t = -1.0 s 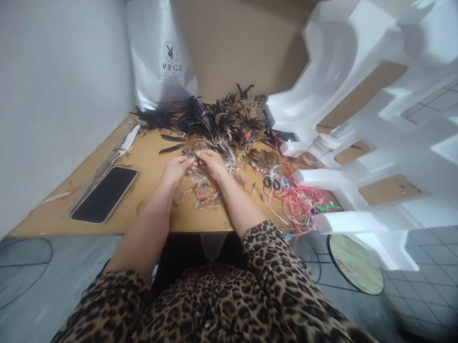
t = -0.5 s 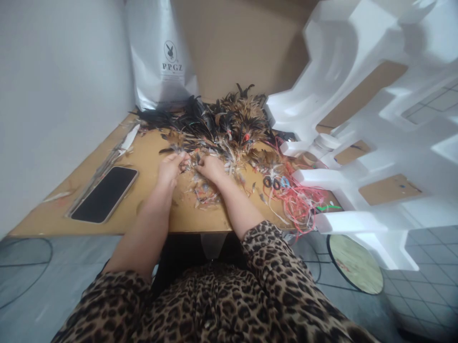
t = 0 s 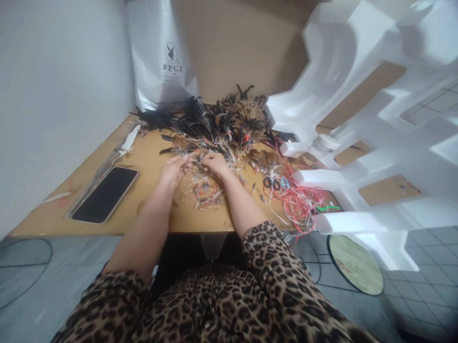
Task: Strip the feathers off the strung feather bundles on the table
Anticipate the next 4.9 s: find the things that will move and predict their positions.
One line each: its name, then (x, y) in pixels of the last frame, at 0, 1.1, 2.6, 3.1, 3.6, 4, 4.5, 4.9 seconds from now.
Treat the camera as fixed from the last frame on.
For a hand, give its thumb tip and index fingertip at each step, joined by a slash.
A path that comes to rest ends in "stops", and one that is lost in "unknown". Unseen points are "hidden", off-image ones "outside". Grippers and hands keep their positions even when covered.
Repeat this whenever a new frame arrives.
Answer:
small bunch of brown feathers: (180, 146) (192, 149) (180, 146) (186, 147) (189, 148) stops
left hand: (188, 156)/(189, 158) (196, 161)/(194, 162) (187, 155)/(187, 158) (191, 158)/(191, 159) stops
right hand: (202, 162)/(202, 163) (196, 158)/(200, 162) (202, 170)/(203, 173) (201, 157)/(202, 157) (194, 157)/(195, 158) stops

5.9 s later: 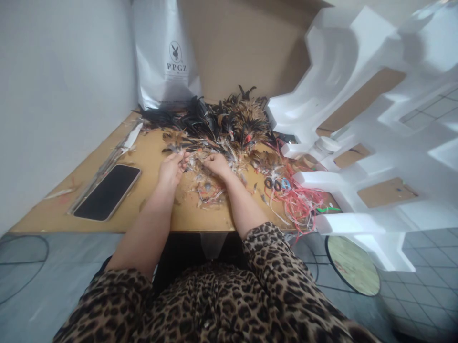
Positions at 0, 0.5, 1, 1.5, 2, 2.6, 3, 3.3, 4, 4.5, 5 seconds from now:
small bunch of brown feathers: (175, 141) (189, 146) (187, 145) (187, 145) (189, 145) (194, 148) (194, 147) (195, 146) (183, 141) (186, 142) (192, 144)
left hand: (185, 152)/(185, 153) (196, 158)/(196, 156) (194, 155)/(193, 156) (195, 156)/(194, 157) (196, 157)/(196, 157) (198, 160)/(199, 159) (198, 159)/(198, 158) (198, 160)/(198, 160) (191, 154)/(191, 155) (194, 156)/(193, 156) (197, 158)/(197, 157)
right hand: (203, 163)/(205, 166) (202, 163)/(203, 163) (198, 158)/(199, 161) (193, 164)/(197, 167) (201, 154)/(202, 156) (208, 148)/(210, 150) (199, 153)/(202, 154) (198, 154)/(201, 155) (205, 168)/(206, 171) (209, 167)/(207, 170) (210, 163)/(208, 164)

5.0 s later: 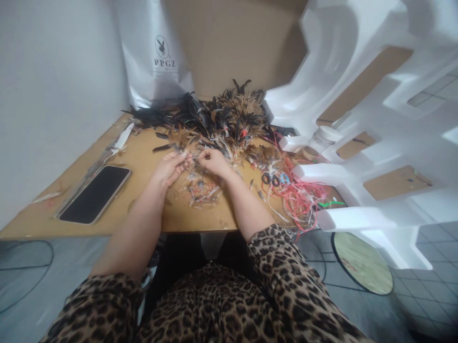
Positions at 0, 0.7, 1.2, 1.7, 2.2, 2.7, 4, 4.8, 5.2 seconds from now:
small bunch of brown feathers: (181, 141) (183, 139) (186, 143) (188, 145) (190, 143) (192, 144) (154, 129) stops
left hand: (188, 155)/(188, 154) (192, 155)/(192, 155) (189, 156)/(190, 155) (193, 158)/(193, 159) (196, 159)/(196, 161) (197, 161)/(197, 163) (166, 142)/(167, 145) stops
right hand: (202, 160)/(200, 161) (192, 154)/(193, 156) (195, 151)/(197, 154) (193, 153)/(194, 154) (193, 153)/(196, 157) (191, 155)/(195, 160) (188, 167)/(188, 168) (190, 163)/(191, 166) (192, 159)/(192, 160)

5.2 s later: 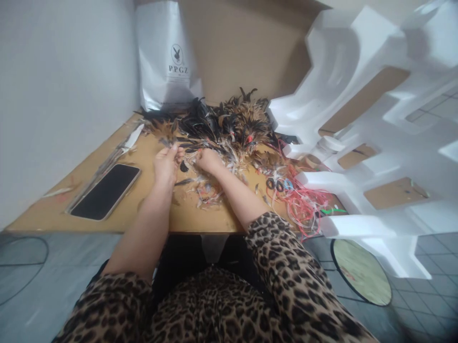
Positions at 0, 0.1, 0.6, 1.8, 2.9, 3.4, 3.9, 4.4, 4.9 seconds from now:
small bunch of brown feathers: (166, 131) (167, 132) (175, 135) (196, 147) (198, 148) (194, 147) (194, 147) (197, 150) (200, 150)
left hand: (177, 145)/(178, 147) (179, 145)/(180, 147) (184, 148)/(184, 149) (200, 160)/(201, 158) (202, 161)/(202, 163) (199, 159)/(199, 161) (198, 158)/(199, 159) (201, 162)/(202, 160) (202, 163)/(202, 162)
right hand: (199, 161)/(199, 162) (202, 160)/(201, 162) (197, 162)/(199, 163) (203, 153)/(203, 155) (202, 155)/(203, 157) (211, 166)/(210, 165) (205, 168)/(206, 172) (205, 154)/(206, 156) (204, 156)/(205, 157)

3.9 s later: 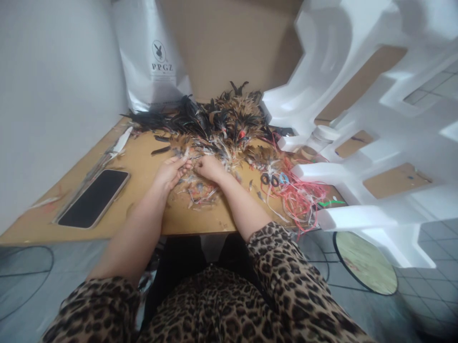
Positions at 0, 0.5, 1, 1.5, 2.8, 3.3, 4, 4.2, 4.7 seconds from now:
right hand: (196, 168)/(198, 171) (193, 154)/(195, 155) (192, 155)/(194, 156) (191, 156)/(193, 157) (206, 160)/(206, 160) (196, 156)/(197, 157) (191, 161)/(193, 161) (191, 158)/(193, 158) (193, 156)/(195, 157)

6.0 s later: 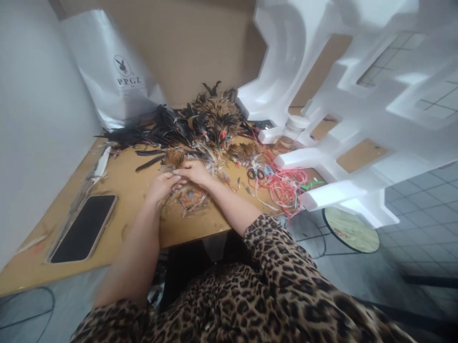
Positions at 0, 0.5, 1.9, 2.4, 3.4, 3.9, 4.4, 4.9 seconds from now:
small bunch of brown feathers: (174, 159) (157, 157) (149, 157) (171, 161) (170, 158) (173, 159) (175, 159) (162, 157)
left hand: (183, 178)/(182, 177) (170, 168)/(170, 171) (165, 168)/(165, 167) (179, 175)/(181, 173) (180, 171)/(179, 172) (182, 173)/(182, 176) (182, 175)/(183, 178) (173, 169)/(175, 172)
right hand: (173, 172)/(181, 175) (206, 153)/(206, 155) (188, 158)/(186, 158) (194, 157)/(191, 156) (180, 167)/(181, 168) (180, 169)/(180, 170) (180, 169)/(181, 169) (203, 164)/(201, 164)

